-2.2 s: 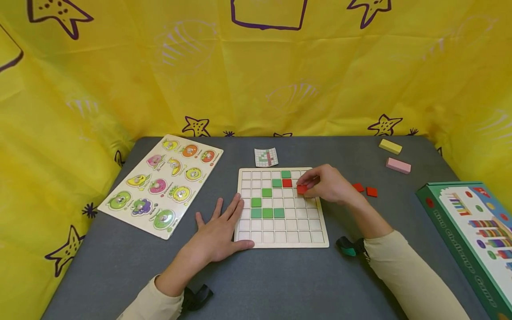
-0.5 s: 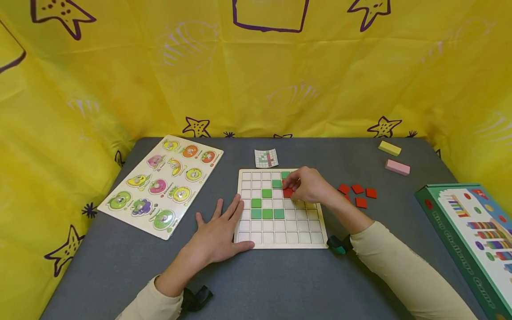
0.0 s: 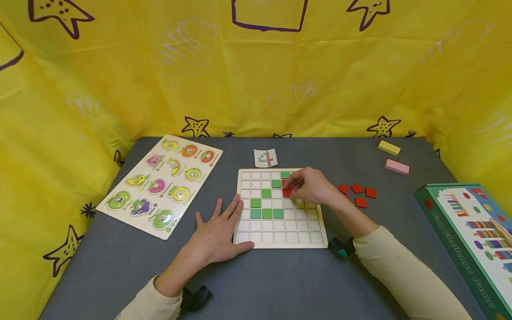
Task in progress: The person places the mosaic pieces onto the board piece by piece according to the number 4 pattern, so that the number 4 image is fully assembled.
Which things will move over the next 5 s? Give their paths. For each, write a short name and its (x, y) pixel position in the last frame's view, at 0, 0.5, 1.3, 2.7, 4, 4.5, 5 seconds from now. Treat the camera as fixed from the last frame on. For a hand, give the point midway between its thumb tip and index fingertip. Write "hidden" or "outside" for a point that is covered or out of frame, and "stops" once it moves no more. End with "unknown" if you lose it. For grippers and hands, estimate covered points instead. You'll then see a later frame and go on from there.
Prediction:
red square mosaic tile: hidden hidden (343, 200) (343, 199) (310, 197) (294, 198) (289, 202)
right hand: (287, 194) (306, 190) (340, 197) (343, 202) (308, 200) (294, 202) (288, 204)

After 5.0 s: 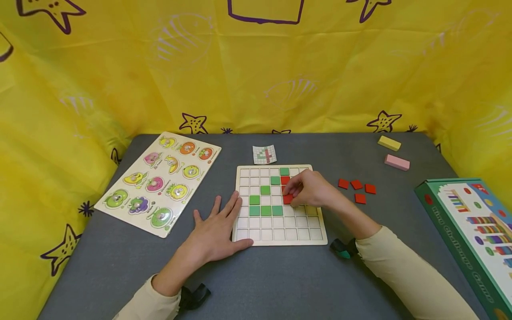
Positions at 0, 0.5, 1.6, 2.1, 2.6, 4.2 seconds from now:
red square mosaic tile: (343, 184) (343, 184) hidden hidden (343, 183) (327, 185)
right hand: (287, 202) (286, 202) (311, 184) (330, 178) (339, 180) (324, 187)

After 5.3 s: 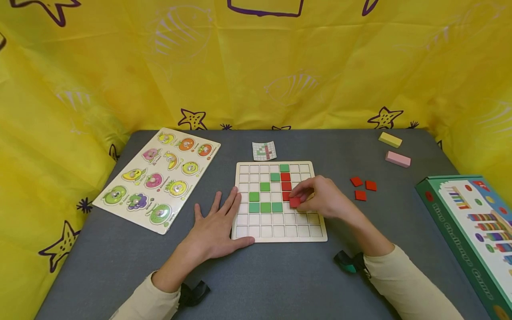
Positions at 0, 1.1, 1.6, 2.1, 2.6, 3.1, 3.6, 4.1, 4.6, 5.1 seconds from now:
red square mosaic tile: (360, 196) (360, 196) (360, 196) (360, 196) (361, 197) (360, 197) (349, 201) (326, 206) (304, 215) (292, 219)
right hand: (292, 205) (293, 204) (324, 199) (351, 196) (359, 200) (359, 201) (348, 203) (325, 209) (304, 218) (293, 222)

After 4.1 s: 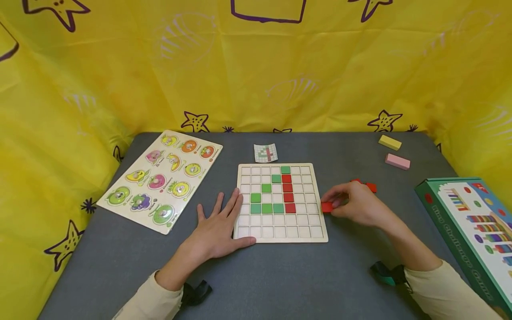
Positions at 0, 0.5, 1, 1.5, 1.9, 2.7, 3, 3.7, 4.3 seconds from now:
red square mosaic tile: (326, 207) (305, 215) (293, 219) stops
right hand: (326, 209) (305, 218) (294, 222) (292, 222) (292, 221) (293, 221) (305, 209) (350, 180) (355, 184)

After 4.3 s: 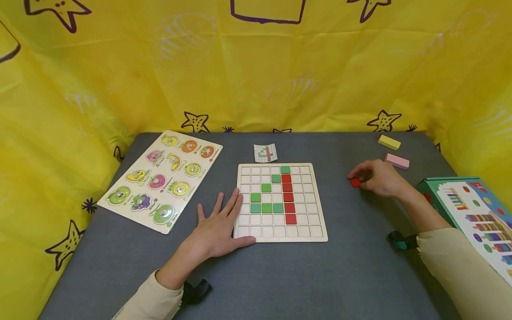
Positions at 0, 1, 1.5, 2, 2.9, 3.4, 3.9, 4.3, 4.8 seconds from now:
red square mosaic tile: (355, 182) (346, 185) (340, 190) (328, 195) (302, 215) (295, 223) (292, 229) stops
right hand: (355, 183) (345, 187) (339, 191) (325, 198) (299, 219) (293, 226) (291, 231) stops

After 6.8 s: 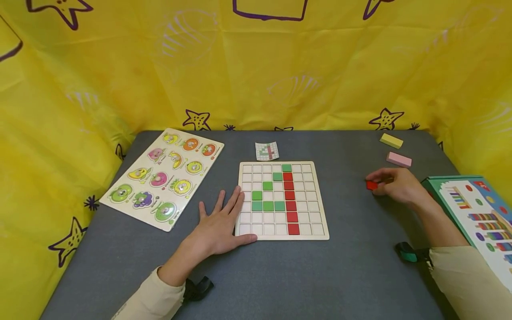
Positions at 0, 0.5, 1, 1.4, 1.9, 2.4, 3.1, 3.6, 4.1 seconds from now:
red square mosaic tile: (371, 185) (370, 185) (365, 185) (358, 185) (342, 186) (317, 195) (304, 206) stops
right hand: (371, 186) (370, 187) (366, 187) (358, 186) (341, 187) (315, 198) (303, 208) stops

